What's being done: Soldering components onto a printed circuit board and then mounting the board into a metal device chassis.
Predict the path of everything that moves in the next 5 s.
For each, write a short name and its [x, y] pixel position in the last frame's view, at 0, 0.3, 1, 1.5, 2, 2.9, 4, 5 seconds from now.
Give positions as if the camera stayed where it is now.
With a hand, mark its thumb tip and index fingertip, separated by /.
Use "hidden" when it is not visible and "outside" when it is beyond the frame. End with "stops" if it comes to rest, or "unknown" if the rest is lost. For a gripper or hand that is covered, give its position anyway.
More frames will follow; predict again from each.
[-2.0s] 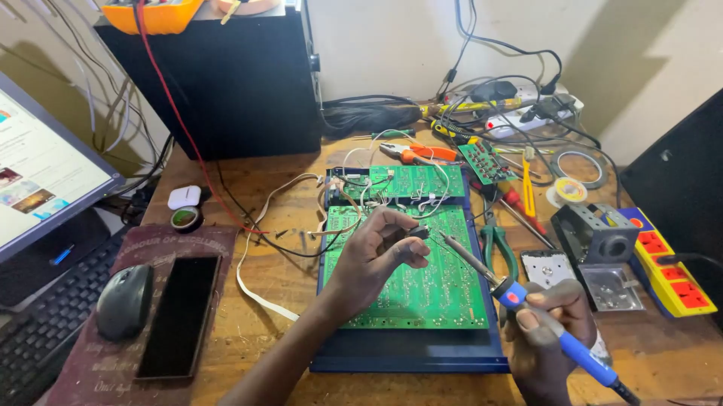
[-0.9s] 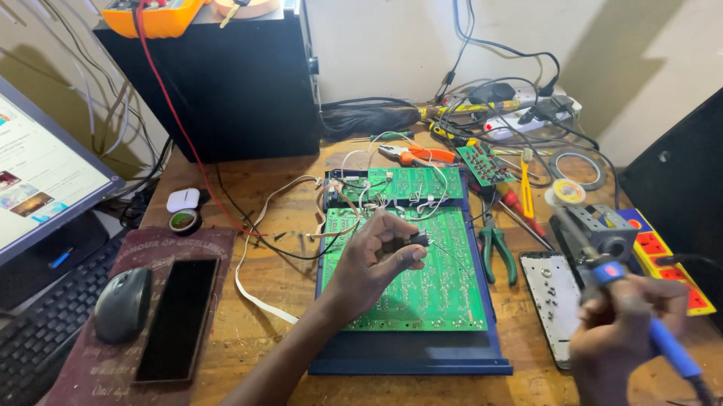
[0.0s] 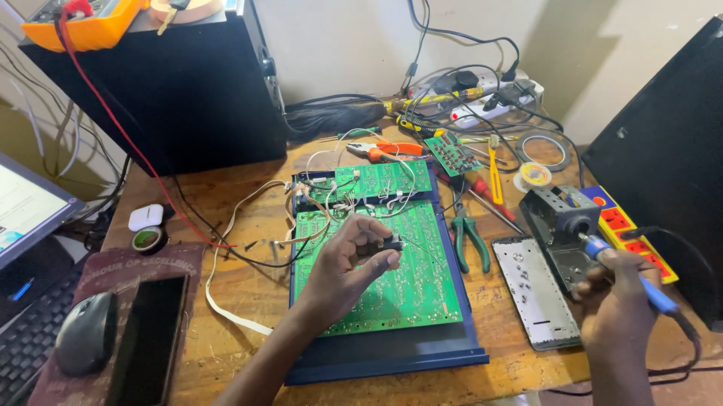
blue soldering iron: [617, 262] [600, 257] [578, 259] [578, 259] [578, 259] hidden hidden hidden
small black component: [392, 245] [380, 238] [356, 231] [340, 252] [321, 253] [309, 287] [304, 290] [299, 289]
left hand: [396, 258]/[387, 241] [386, 251]/[375, 235] [348, 234]/[348, 225] [296, 303]/[300, 283] [299, 304]/[300, 283] [295, 312]/[290, 287] [293, 308]/[285, 286] [292, 307]/[285, 290]
right hand: [607, 252]/[617, 261] [587, 254]/[568, 257] [357, 242]/[356, 220] [337, 270]/[337, 251] [325, 265]/[317, 241] [317, 291]/[309, 278] [306, 284]/[295, 283] [304, 290]/[293, 284]

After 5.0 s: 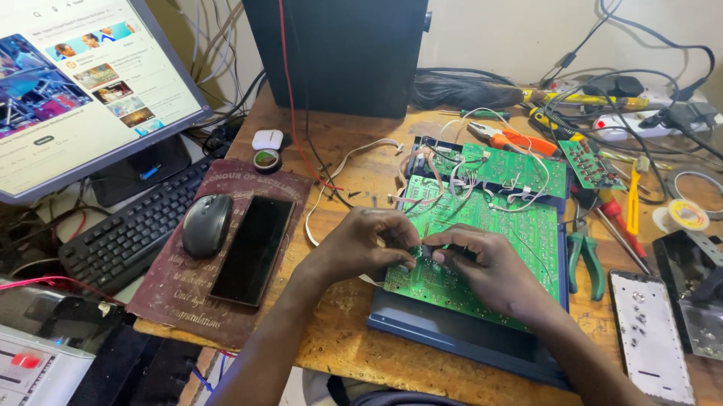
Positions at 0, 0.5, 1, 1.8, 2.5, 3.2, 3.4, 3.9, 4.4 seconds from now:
small green circuit board with ribbon wire: hidden [412, 250] [414, 241] [415, 243] [419, 248] [427, 251] [433, 252] stops
left hand: [417, 266]/[417, 247] [409, 259]/[414, 241] [411, 248]/[422, 229] [413, 249]/[419, 234] [417, 262]/[424, 236] [432, 262]/[433, 240] [440, 262]/[441, 240] stops
right hand: [433, 253]/[420, 244] [432, 256]/[425, 241] [431, 247]/[427, 235] [429, 247]/[425, 238] [426, 251]/[420, 240] [439, 257]/[439, 240] [444, 249]/[448, 235] [445, 250]/[447, 238] [446, 249]/[446, 242]

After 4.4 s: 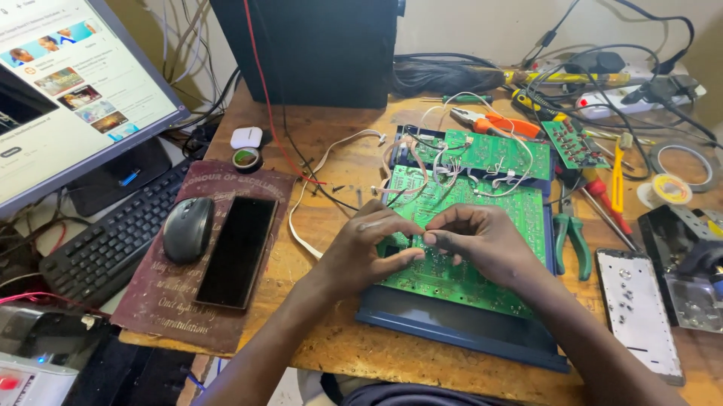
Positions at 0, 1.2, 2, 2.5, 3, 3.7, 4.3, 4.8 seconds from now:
blue soldering iron: hidden hidden outside outside outside [611, 266] [507, 279] [474, 269]
small black component: hidden hidden hidden hidden hidden [422, 251] [431, 268] [432, 264]
small green circuit board with ribbon wire: [416, 241] [413, 239] [428, 241] [427, 244] [421, 247] [419, 243] [428, 262] [427, 259]
left hand: [422, 253]/[424, 231] [418, 250]/[420, 231] [424, 251]/[428, 234] [424, 254]/[426, 238] [421, 260]/[424, 241] [414, 250]/[421, 234] [422, 271]/[429, 251] [423, 271]/[432, 252]
right hand: [428, 239]/[429, 231] [498, 236]/[488, 224] outside outside outside [590, 281]/[584, 270] [483, 310]/[494, 274] [450, 301]/[458, 264]

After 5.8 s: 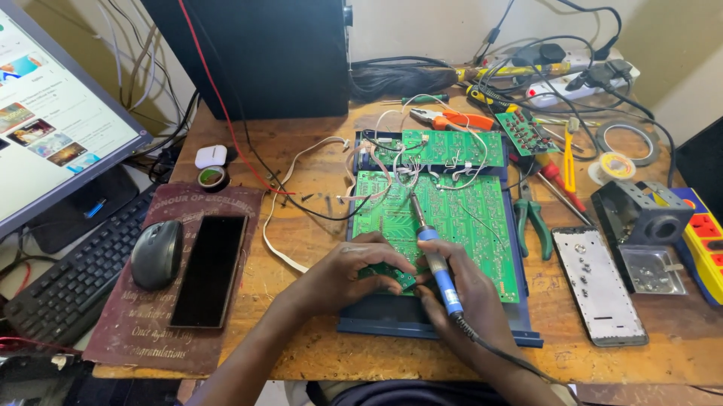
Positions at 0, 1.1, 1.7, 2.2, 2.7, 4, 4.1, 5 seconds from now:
blue soldering iron: [434, 253] [434, 251] [461, 250] [453, 252] [449, 255] [440, 271] stops
left hand: [400, 290]/[411, 270] [403, 291]/[420, 277] [407, 296]/[428, 278] [410, 294]/[428, 280] [410, 291]/[416, 279] stops
right hand: [420, 289]/[418, 247] [424, 292]/[418, 241] [441, 286]/[451, 243] [429, 292]/[442, 246] [424, 291]/[440, 247] [418, 304]/[434, 266] stops

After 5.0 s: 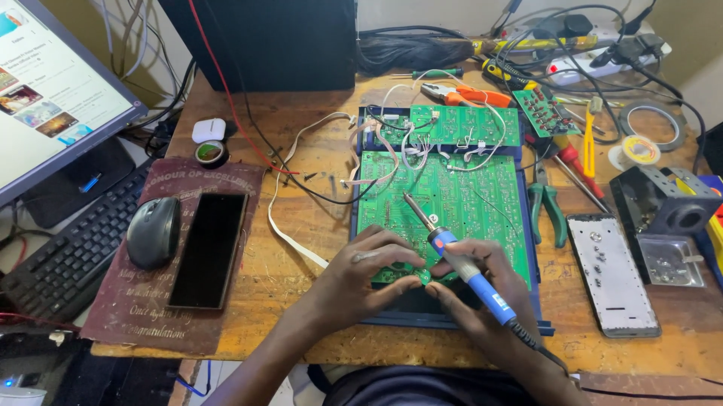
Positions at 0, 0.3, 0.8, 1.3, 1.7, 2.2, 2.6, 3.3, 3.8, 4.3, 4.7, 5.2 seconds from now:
blue soldering iron: [455, 256] [453, 257] [454, 259] [477, 252] [659, 227] [721, 202] [594, 176] [563, 201] [568, 201] [568, 179] [562, 177] [525, 182]
piece of solder wire: [493, 206] [493, 206] [493, 206] [493, 206] [493, 206] [493, 206] [493, 206] [493, 206] [493, 199] [496, 185] [465, 188] [432, 184]
left hand: [421, 282]/[424, 266] [422, 288]/[425, 268] [423, 289]/[425, 269] [423, 286]/[423, 263] [435, 269]/[435, 243] [431, 165]/[441, 154] [364, 153]/[371, 137] [453, 185]/[464, 177] [469, 178]/[467, 174] [473, 179]/[467, 177] [451, 193]/[453, 188] [453, 191]/[449, 191]
right hand: [430, 288]/[451, 251] [429, 289]/[449, 254] [429, 292]/[448, 255] [453, 279]/[472, 246] [632, 231]/[662, 220] [652, 207]/[720, 183] [551, 209]/[588, 159] [525, 228]/[553, 184] [527, 227]/[558, 182] [526, 198]/[561, 170] [515, 184]/[553, 163] [480, 199]/[522, 174]

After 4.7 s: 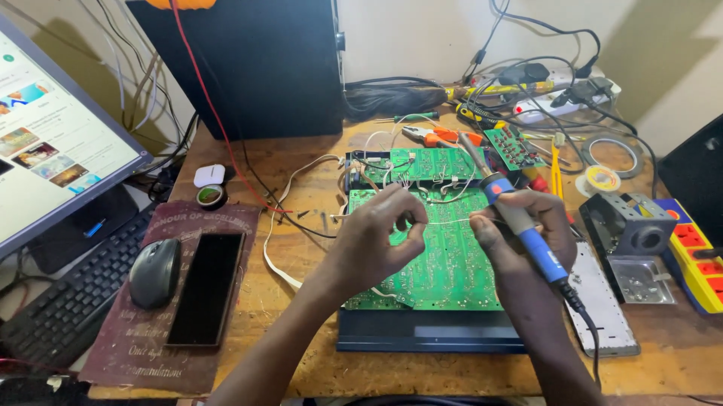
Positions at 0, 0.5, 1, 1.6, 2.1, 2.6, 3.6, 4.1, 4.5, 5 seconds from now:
blue soldering iron: [512, 210] [480, 216] [471, 226] [496, 288] [510, 313] [507, 313] [510, 316] [514, 315] [510, 312] [479, 290]
piece of solder wire: [435, 222] [404, 220] [388, 237] [361, 279] [365, 282] [367, 281] [368, 284] [368, 285] [367, 284] [365, 299]
left hand: [422, 226]/[423, 222] [420, 225]/[417, 225] [410, 245]/[405, 245] [375, 281]/[376, 280] [380, 285]/[384, 283] [385, 288]/[387, 287] [389, 291]/[388, 290] [386, 290]/[387, 288] [385, 290]/[387, 288] [391, 310]/[390, 309]
right hand: [474, 217]/[504, 198] [444, 231]/[477, 209] [438, 251]/[467, 223] [492, 293]/[486, 276] [520, 310]/[504, 305] [517, 309]/[504, 307] [517, 313]/[509, 311] [522, 309]/[518, 319] [519, 307]/[505, 307] [466, 312]/[473, 284]

